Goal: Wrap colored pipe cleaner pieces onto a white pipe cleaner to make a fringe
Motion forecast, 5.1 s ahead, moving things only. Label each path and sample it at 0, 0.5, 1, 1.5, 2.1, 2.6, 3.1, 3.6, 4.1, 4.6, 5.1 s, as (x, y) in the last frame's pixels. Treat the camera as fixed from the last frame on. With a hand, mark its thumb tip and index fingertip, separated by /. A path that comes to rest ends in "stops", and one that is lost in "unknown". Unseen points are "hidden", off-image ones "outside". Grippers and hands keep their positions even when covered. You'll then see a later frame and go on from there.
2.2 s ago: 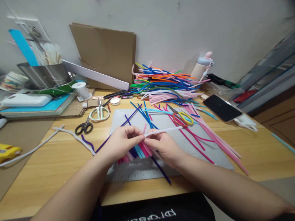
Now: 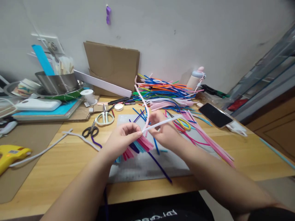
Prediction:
white pipe cleaner with multicolored fringe: (136, 147) (142, 149) (142, 152) (140, 154) (138, 152) (137, 153) (137, 152) (139, 153) (145, 151) (138, 152) (137, 154)
light pink pipe cleaner: (145, 107) (148, 117) (146, 121) (130, 110) (144, 117) (112, 98) (103, 111) (87, 117) (127, 171) (139, 177) (148, 179)
left hand: (143, 133)/(141, 135) (147, 137)/(146, 141) (149, 140)/(147, 143) (148, 141)/(139, 136) (147, 138)/(145, 135) (147, 138)/(145, 137) (147, 136)/(144, 136) (147, 138)/(143, 138) (147, 141)/(150, 138) (149, 138)/(146, 138) (149, 140)/(146, 139)
right hand: (149, 128)/(144, 121) (148, 137)/(144, 139) (150, 141)/(146, 144) (149, 143)/(144, 145) (147, 139)/(142, 140) (145, 141)/(142, 141) (146, 141)/(142, 141) (147, 139)/(146, 143) (149, 137)/(149, 142) (147, 138)/(147, 142) (145, 139)/(146, 143)

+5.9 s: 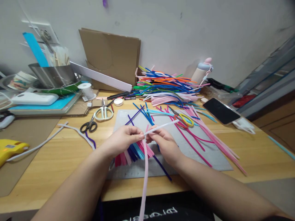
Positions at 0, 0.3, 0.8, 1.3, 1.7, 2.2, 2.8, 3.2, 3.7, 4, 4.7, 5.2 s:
white pipe cleaner with multicolored fringe: (134, 152) (131, 149) (128, 143) (130, 141) (129, 135) (130, 130) (130, 131) (129, 131) (130, 131) (130, 132) (133, 130) (132, 134)
light pink pipe cleaner: (146, 178) (146, 178) (184, 164) (172, 170) (173, 161) (175, 160) (176, 161) (174, 159) (175, 159) (175, 160) (172, 153) (171, 155)
dark purple pipe cleaner with a bent end: (95, 147) (95, 147) (95, 147) (95, 147) (95, 147) (95, 147) (97, 171) (92, 166) (98, 167) (106, 163) (117, 150) (117, 150)
left hand: (145, 136)/(144, 140) (142, 130)/(139, 136) (136, 124)/(134, 130) (137, 126)/(135, 133) (139, 118)/(137, 123) (141, 111)/(139, 110) (106, 170)/(106, 173) (93, 173)/(99, 175) (99, 171)/(97, 177) (106, 159)/(104, 166) (142, 117)/(139, 121) (144, 124)/(141, 128)
right hand: (149, 133)/(148, 135) (150, 134)/(155, 149) (153, 136)/(157, 143) (152, 139)/(147, 137) (143, 131)/(142, 132) (147, 128)/(147, 131) (146, 128)/(148, 131) (146, 128)/(147, 130) (146, 128)/(146, 130) (146, 128)/(146, 131) (146, 126)/(147, 128) (145, 130)/(146, 133)

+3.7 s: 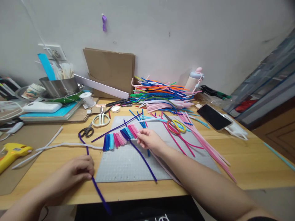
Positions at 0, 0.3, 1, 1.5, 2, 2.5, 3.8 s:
white pipe cleaner with multicolored fringe: (121, 137) (121, 138) (124, 135) (123, 139) (120, 140) (119, 141) (112, 142)
light pink pipe cleaner: (161, 164) (161, 165) (158, 158) (156, 160) (155, 158) (153, 158) (136, 146)
dark purple pipe cleaner with a bent end: (90, 170) (97, 166) (108, 155) stops
left hand: (91, 174)/(89, 179) (98, 163)/(96, 169) (133, 123)/(131, 128) (134, 130)/(133, 133) (132, 129)/(132, 133) (131, 130)/(129, 134) (125, 135)/(124, 137)
right hand: (136, 134)/(137, 136) (136, 134)/(137, 137) (137, 132)/(138, 134) (135, 136)/(137, 139) (136, 135)/(137, 138) (134, 140)/(136, 139) (132, 154)/(139, 163)

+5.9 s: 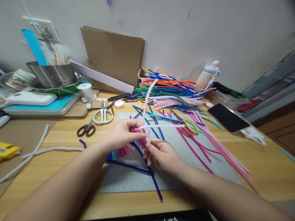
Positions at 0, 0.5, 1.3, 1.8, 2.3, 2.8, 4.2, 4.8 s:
white pipe cleaner with multicolored fringe: (128, 148) (128, 148) (128, 147) (128, 148) (128, 148) (131, 152) (132, 154) (130, 156)
light pink pipe cleaner: (145, 110) (140, 114) (139, 110) (144, 111) (144, 115) (148, 121) (148, 121) (144, 122)
left hand: (146, 135)/(144, 134) (146, 134)/(144, 137) (146, 132)/(143, 133) (146, 134)/(144, 134) (146, 135)/(145, 136) (149, 143)/(145, 139) (149, 144)/(147, 143) (148, 146)/(145, 147)
right hand: (145, 144)/(144, 152) (146, 142)/(144, 148) (148, 140)/(146, 148) (146, 144)/(147, 154) (147, 144)/(148, 155) (147, 140)/(145, 144) stops

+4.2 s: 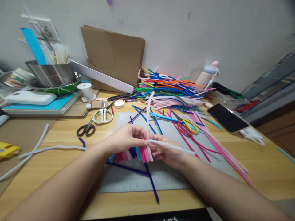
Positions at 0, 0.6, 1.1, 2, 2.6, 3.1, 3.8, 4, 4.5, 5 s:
white pipe cleaner with multicolored fringe: (132, 153) (130, 155) (130, 155) (129, 155) (131, 156) (127, 148) (130, 150) (130, 150) (130, 145) (128, 144)
light pink pipe cleaner: (148, 121) (144, 122) (149, 125) (176, 171) (160, 185) (159, 162) (164, 162) (152, 145) (149, 138) (149, 137)
left hand: (150, 144)/(148, 143) (148, 146)/(145, 146) (148, 146)/(146, 149) (148, 146)/(146, 147) (149, 146)/(147, 148) (145, 133)/(143, 134) (148, 136)/(147, 136) (148, 134)/(145, 137) (145, 128)/(142, 130) (142, 126)/(139, 129)

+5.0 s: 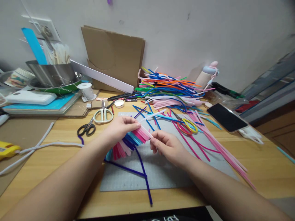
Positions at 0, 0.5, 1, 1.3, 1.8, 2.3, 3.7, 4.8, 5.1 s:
light pink pipe cleaner: (149, 136) (152, 142) (152, 147) (150, 152) (147, 143) (149, 140) (145, 142) (146, 139) (146, 139)
left hand: (142, 126)/(139, 128) (141, 127)/(138, 130) (143, 128)/(141, 130) (143, 127)/(140, 131) (144, 130)/(141, 134) (143, 127)/(140, 130) (145, 131)/(142, 134) stops
right hand: (151, 139)/(151, 145) (150, 141)/(151, 144) (147, 143)/(149, 147) (147, 146)/(149, 148) (149, 149)/(149, 152) (154, 137)/(158, 155) (145, 145)/(145, 154) stops

